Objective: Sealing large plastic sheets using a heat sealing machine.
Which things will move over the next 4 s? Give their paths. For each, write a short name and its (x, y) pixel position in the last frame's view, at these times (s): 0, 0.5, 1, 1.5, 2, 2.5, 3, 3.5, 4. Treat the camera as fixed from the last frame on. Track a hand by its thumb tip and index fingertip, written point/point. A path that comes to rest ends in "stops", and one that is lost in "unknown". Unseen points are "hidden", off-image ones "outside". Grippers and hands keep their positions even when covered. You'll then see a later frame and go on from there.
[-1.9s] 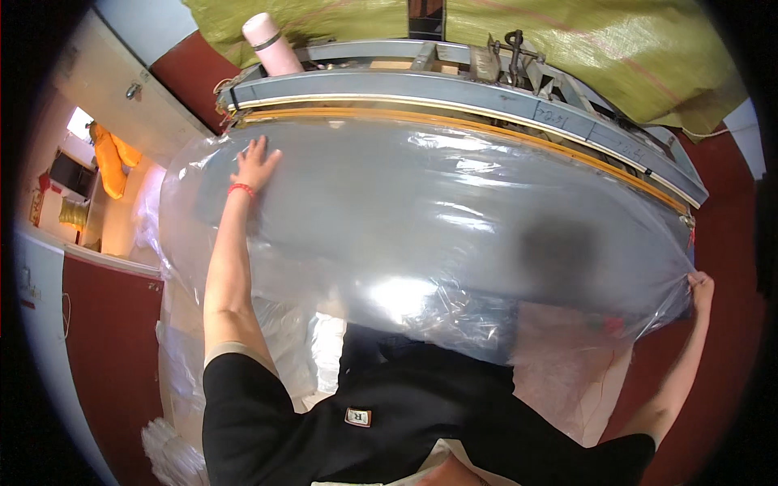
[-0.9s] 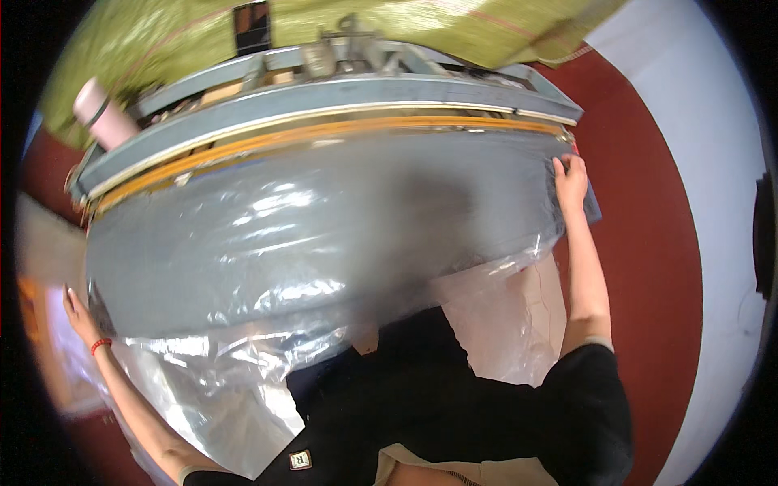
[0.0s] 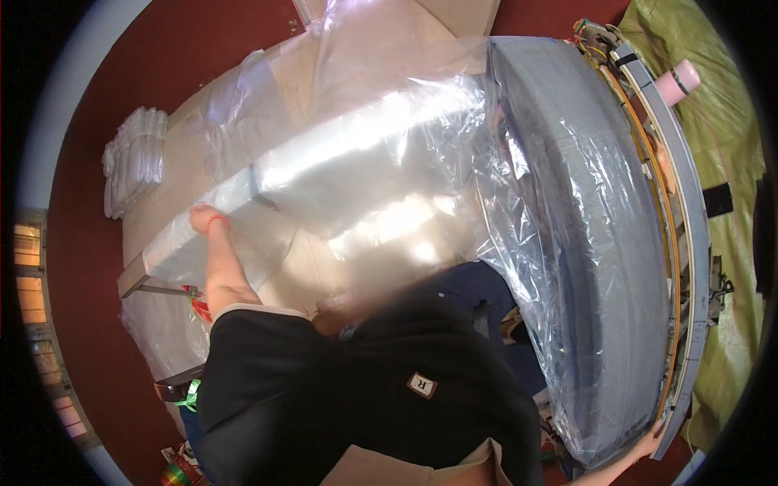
large clear plastic sheet: (553, 255) (574, 254) (612, 349) (612, 349) (612, 349) hidden hidden hidden hidden
large clear plastic sheet: (334, 164) (440, 206) (585, 243) (593, 321) (657, 370) (632, 409) (622, 400) (594, 367) (587, 362)
left hand: (204, 203)/(206, 205) (564, 142)/(564, 144) (484, 106)/(483, 102) (579, 64)/(578, 37) unknown
right hand: (662, 420)/(669, 421) (651, 298)/(655, 283) (684, 320)/(681, 317) (716, 324)/(704, 316) (645, 413)/(652, 410) outside outside (560, 477)/(561, 477) (612, 442)/(612, 444)

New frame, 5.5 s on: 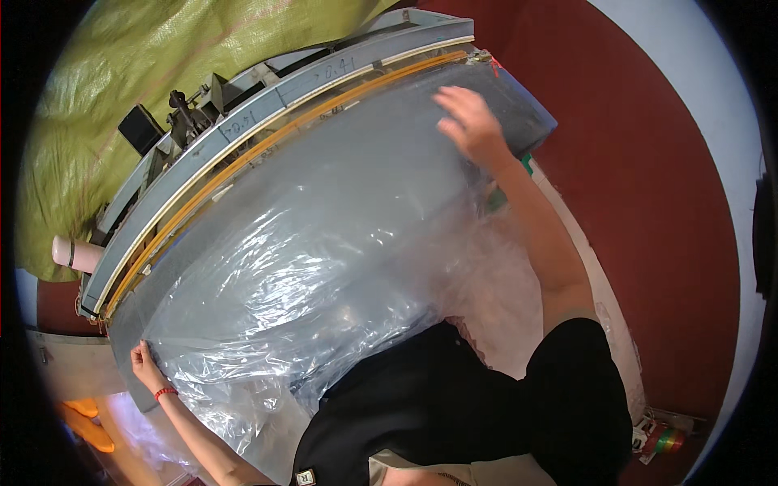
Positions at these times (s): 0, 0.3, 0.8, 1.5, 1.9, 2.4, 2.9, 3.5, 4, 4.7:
large clear plastic sheet: (328, 273) (328, 276) (328, 277) (274, 332) (255, 328) (269, 329) (278, 332) (274, 288) (284, 244) (270, 265)
left hand: (141, 342)/(146, 350) (139, 343)/(145, 351) (139, 342)/(145, 351) (148, 373)/(148, 368) (131, 356)/(131, 353) (151, 346)/(147, 350) (159, 348)/(149, 341) (116, 340)/(119, 341) (112, 308)/(116, 313) (120, 310)/(124, 314)
right hand: (445, 123)/(446, 103) (458, 174)/(459, 153) (454, 119)/(468, 122) (505, 87)/(511, 88) (510, 84)/(517, 86) (541, 82)/(543, 83) (573, 96)/(578, 93) (519, 66)/(519, 64) (460, 58)/(462, 60) (471, 53)/(471, 55)

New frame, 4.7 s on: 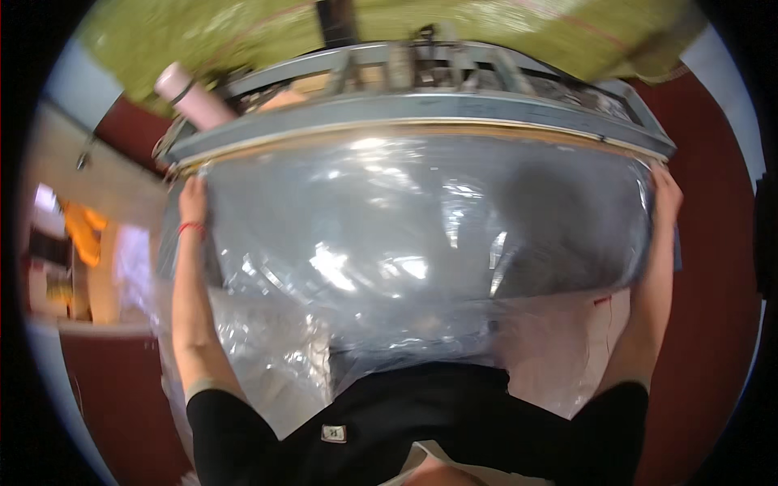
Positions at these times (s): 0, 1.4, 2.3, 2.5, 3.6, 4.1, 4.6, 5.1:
large clear plastic sheet: (413, 243) (372, 304) (373, 279) (373, 282) (429, 238) (438, 235) (454, 255) (363, 261)
left hand: (199, 179)/(200, 184) (216, 308)/(218, 309) (235, 246)/(233, 227) (235, 226)/(233, 214) (200, 167)/(201, 174) (197, 166)/(198, 169) (153, 201)/(153, 197) (146, 212)/(147, 210)
right hand: (656, 166)/(653, 164) (614, 172)/(615, 172) (656, 208)/(655, 210) (672, 225)/(668, 222) (627, 149)/(630, 156) (643, 152)/(638, 154) (635, 201)/(639, 198) (343, 320)/(345, 316)

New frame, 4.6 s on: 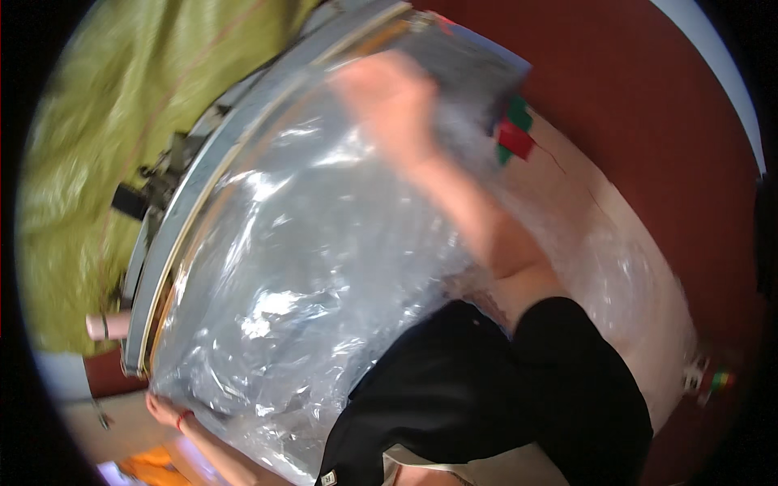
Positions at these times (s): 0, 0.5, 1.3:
large clear plastic sheet: (310, 267) (294, 320) (284, 352)
left hand: (148, 393)/(147, 391) (153, 404)/(153, 402) (163, 356)/(160, 356)
right hand: (352, 83)/(351, 78) (270, 378)/(271, 374) (293, 185)/(277, 150)

